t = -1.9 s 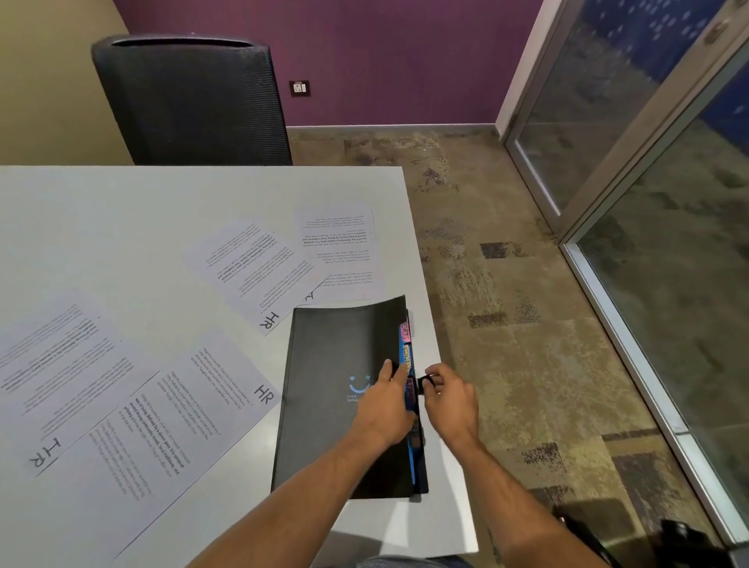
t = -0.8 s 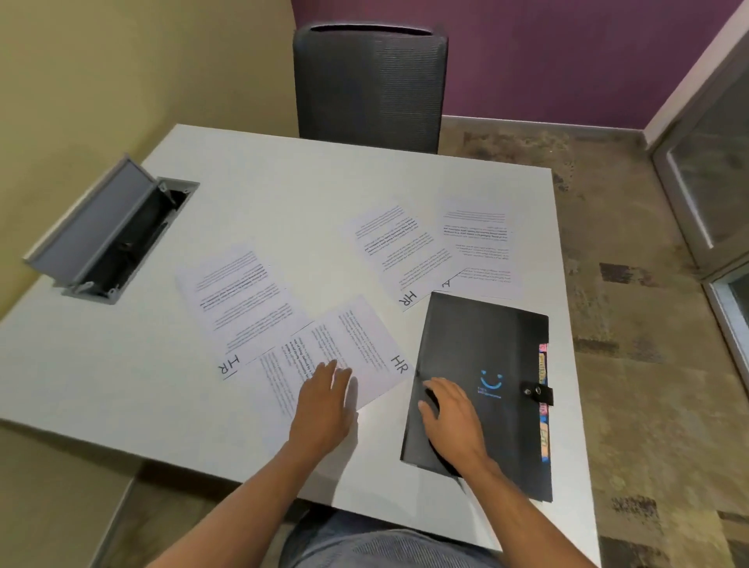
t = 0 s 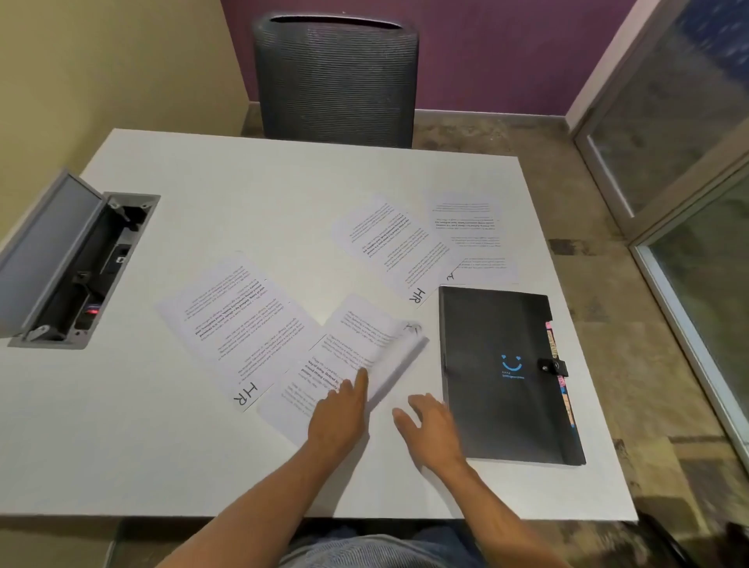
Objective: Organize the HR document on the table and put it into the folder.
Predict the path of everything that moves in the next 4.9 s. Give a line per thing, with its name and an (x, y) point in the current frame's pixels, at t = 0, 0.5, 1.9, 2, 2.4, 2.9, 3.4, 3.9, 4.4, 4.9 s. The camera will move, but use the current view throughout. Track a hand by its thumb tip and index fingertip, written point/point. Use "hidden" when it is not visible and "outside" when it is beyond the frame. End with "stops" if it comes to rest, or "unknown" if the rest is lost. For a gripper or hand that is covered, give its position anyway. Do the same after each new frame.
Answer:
printed sheet marked HR: (339, 369) (382, 369) (399, 374) (401, 377) (408, 377) (401, 369) (405, 364) (402, 313) (391, 298) (379, 273)
printed sheet marked HR: (238, 322) (238, 322) (255, 352) (256, 352) (255, 352) (277, 353) (301, 298) (344, 327) (341, 309) (322, 276)
left hand: (357, 404)/(360, 366) (394, 401)/(392, 380) (298, 349)/(294, 309) (291, 355)/(290, 304) (294, 358)/(288, 312) (279, 317)/(263, 320) (267, 283)/(261, 284) (297, 311)/(293, 324) (309, 324)/(298, 329) (306, 322)/(286, 310)
right hand: (396, 408)/(410, 394) (408, 378)/(403, 360) (429, 380)/(428, 367) (430, 381)/(428, 368) (441, 384)/(438, 372) (430, 378)/(430, 366) (417, 370)/(418, 359) (400, 353)/(398, 355) (387, 339)/(390, 336) (418, 322)/(416, 308)

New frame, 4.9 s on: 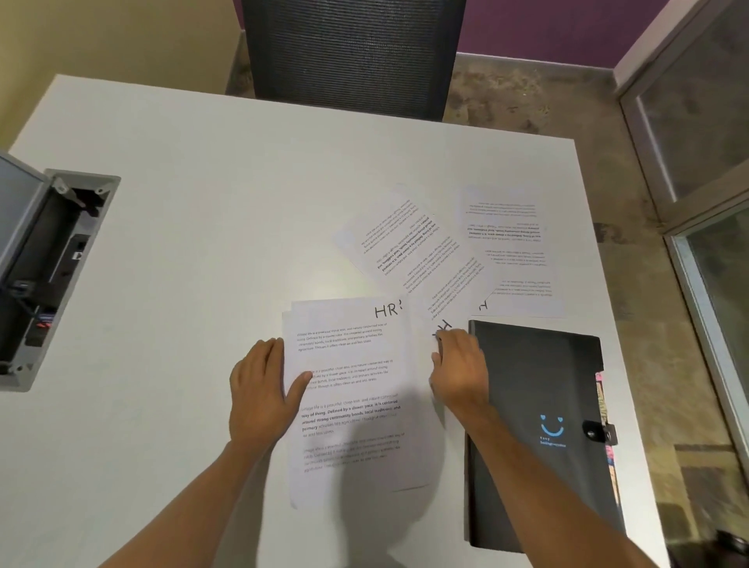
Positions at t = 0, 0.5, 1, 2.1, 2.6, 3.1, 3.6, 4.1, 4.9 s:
printed sheet marked HR: (419, 256) (415, 254) (404, 244) (364, 447) (367, 435) (353, 396) stops
printed sheet marked HR: (508, 248) (508, 248) (508, 248) (508, 248) (508, 248) (508, 248) (508, 248) (502, 246) (344, 308)
left hand: (305, 370)/(281, 348) (311, 375)/(289, 346) (311, 375)/(288, 346) (284, 449)/(287, 409) (299, 456)/(300, 436) (296, 434)/(302, 435) (306, 383)/(295, 353) (304, 381)/(294, 351) (294, 369)/(300, 352)
right hand: (441, 367)/(440, 349) (443, 335)/(437, 309) (484, 286)/(472, 272) (457, 385)/(453, 362) (405, 438)/(411, 409) (400, 386)/(404, 377) (451, 351)/(445, 343) (473, 304)/(481, 286) (440, 354)/(425, 345)

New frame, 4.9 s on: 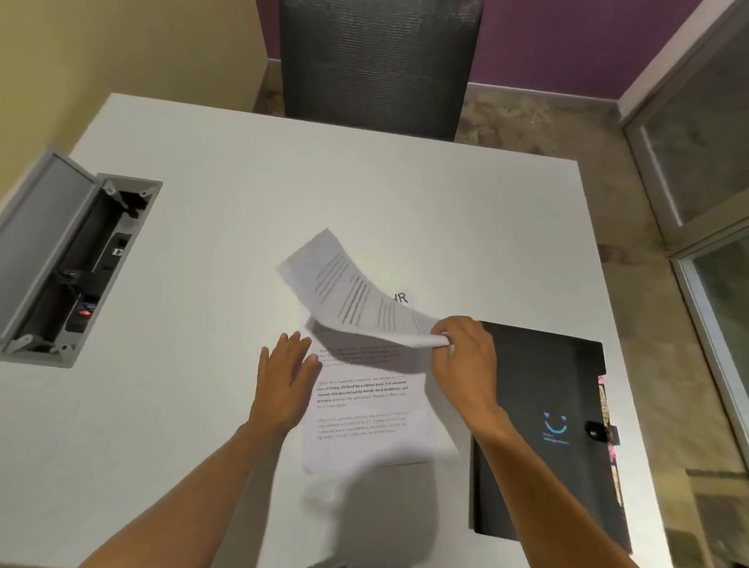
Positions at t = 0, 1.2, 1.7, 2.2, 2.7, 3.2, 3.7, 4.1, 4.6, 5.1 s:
printed sheet marked HR: (360, 305) (373, 392) (365, 381) (364, 383) (368, 379) (384, 396) (389, 410) (415, 405) (435, 408) (454, 408)
left hand: (314, 355)/(319, 342) (333, 459)/(326, 429) (301, 444)/(289, 425) (332, 425)/(301, 396) (324, 410)/(319, 412) (330, 439)/(308, 439) (330, 399)/(326, 419) (360, 396)/(331, 424) (361, 384)/(354, 414) (373, 373)/(363, 411)
right hand: (450, 345)/(436, 336) (406, 425)/(421, 397) (419, 403)/(436, 382) (404, 441)/(404, 413) (400, 447)/(400, 424) (423, 427)/(422, 408) (435, 441)/(434, 419) (472, 440)/(469, 414) (495, 436)/(494, 414) (525, 454)/(505, 410)

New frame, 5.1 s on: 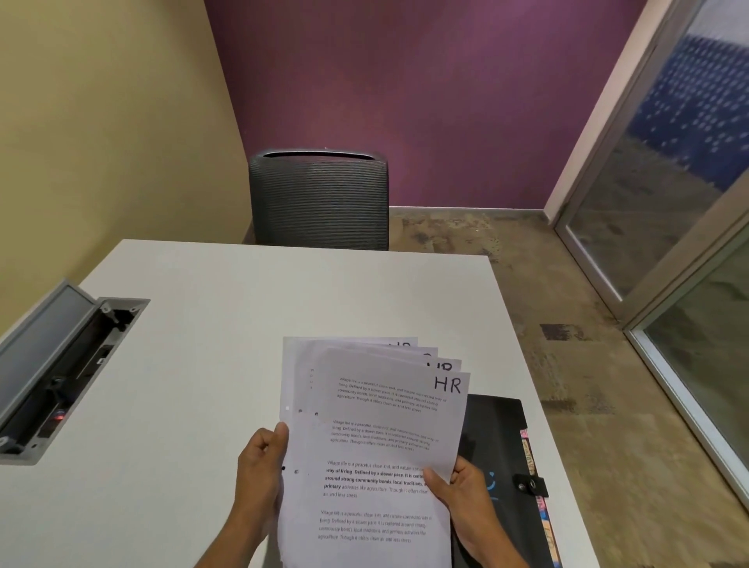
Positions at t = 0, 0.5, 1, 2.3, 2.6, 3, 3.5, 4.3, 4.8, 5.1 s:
printed sheet marked HR: (374, 463) (373, 471) (373, 481) (370, 495) (369, 498) (354, 500) (347, 411) (346, 426) (333, 438) (330, 434)
left hand: (284, 421)/(277, 456) (289, 432)/(308, 429) (302, 426)/(298, 452) (290, 427)/(294, 433) (295, 431)/(293, 432) (312, 440)/(267, 385) (277, 407)/(277, 382) (312, 448)/(306, 431) (298, 449)/(301, 441) (290, 444)/(293, 437)
right hand: (417, 485)/(418, 459) (416, 487)/(421, 467) (421, 498)/(424, 467) (428, 497)/(422, 474) (422, 496)/(418, 475) (394, 503)/(395, 470) (402, 432)/(406, 420) (357, 456)/(371, 436) (368, 469)/(372, 445) (374, 508)/(371, 484)

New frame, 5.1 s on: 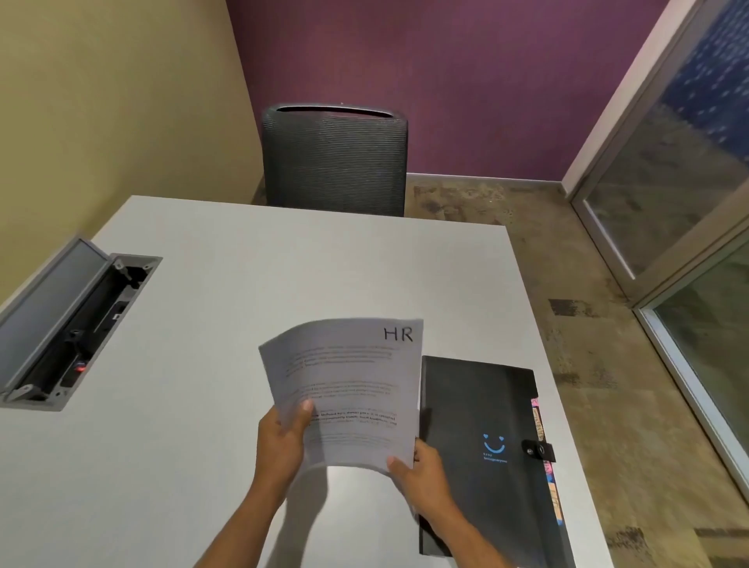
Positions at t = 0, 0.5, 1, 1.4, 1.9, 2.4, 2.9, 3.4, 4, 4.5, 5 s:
printed sheet marked HR: (348, 394) (348, 370) (366, 384) (341, 410) (330, 415) (370, 435) (425, 433) (524, 473) (655, 479) (668, 480) (650, 482)
left hand: (309, 402)/(313, 395) (329, 402)/(323, 382) (284, 414)/(277, 397) (276, 427)/(268, 419) (261, 425)/(256, 408) (273, 433)/(242, 406) (393, 453)/(366, 427) (501, 462)/(476, 429) (554, 481)/(508, 440) (555, 486)/(511, 429) (569, 481)/(517, 428)
right hand: (388, 464)/(386, 442) (395, 426)/(401, 403) (432, 414)/(433, 391) (408, 419)/(411, 404) (396, 423)/(402, 410) (426, 463)/(434, 449) (467, 484)/(476, 457) (575, 507)/(563, 485) (699, 549)/(694, 523) (718, 543)/(695, 526) (694, 550)/(690, 529)

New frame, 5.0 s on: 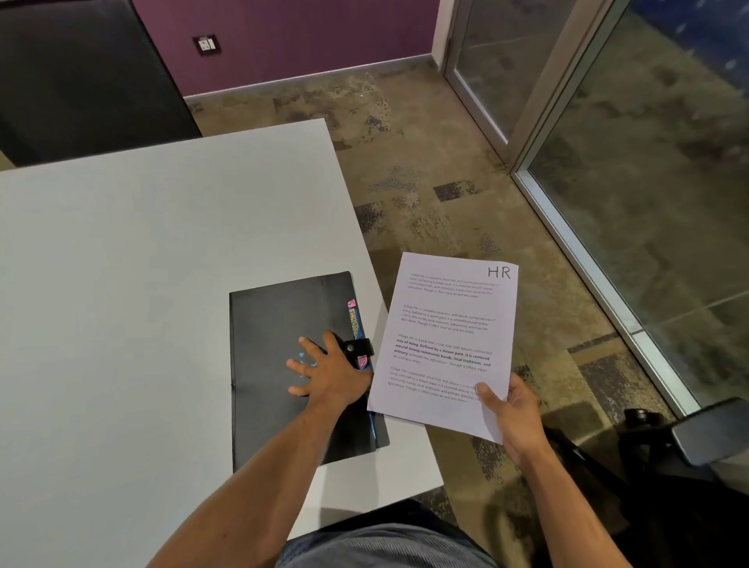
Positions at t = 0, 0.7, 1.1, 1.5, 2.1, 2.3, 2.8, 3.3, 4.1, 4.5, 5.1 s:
black expanding folder with blue smiley: (303, 370) (295, 357) (266, 353) (224, 361) (228, 360) (224, 363) (234, 366) (241, 366) (236, 367) (228, 367) (220, 366)
printed sheet marked HR: (446, 342) (438, 306) (402, 270) (358, 253) (330, 260) (328, 261) (331, 168) (208, 181) (224, 215) (217, 276) (199, 327)
left hand: (378, 368)/(330, 335) (308, 345)/(300, 316) (229, 350)/(227, 357) (254, 378)/(193, 339) (211, 373)/(194, 307) (201, 372)/(179, 297) (201, 372)/(208, 301) (215, 376)/(224, 302) (210, 376)/(211, 376) (208, 379)/(191, 376) (200, 366)/(183, 369)
right hand: (478, 388)/(479, 371) (469, 354)/(471, 335) (432, 316)/(440, 297) (401, 308)/(404, 285) (382, 304)/(382, 283) (380, 302)/(380, 280) (376, 220)/(382, 198) (262, 182)/(260, 167) (263, 243)/(255, 220) (257, 298)/(247, 211) (236, 348)/(213, 247)

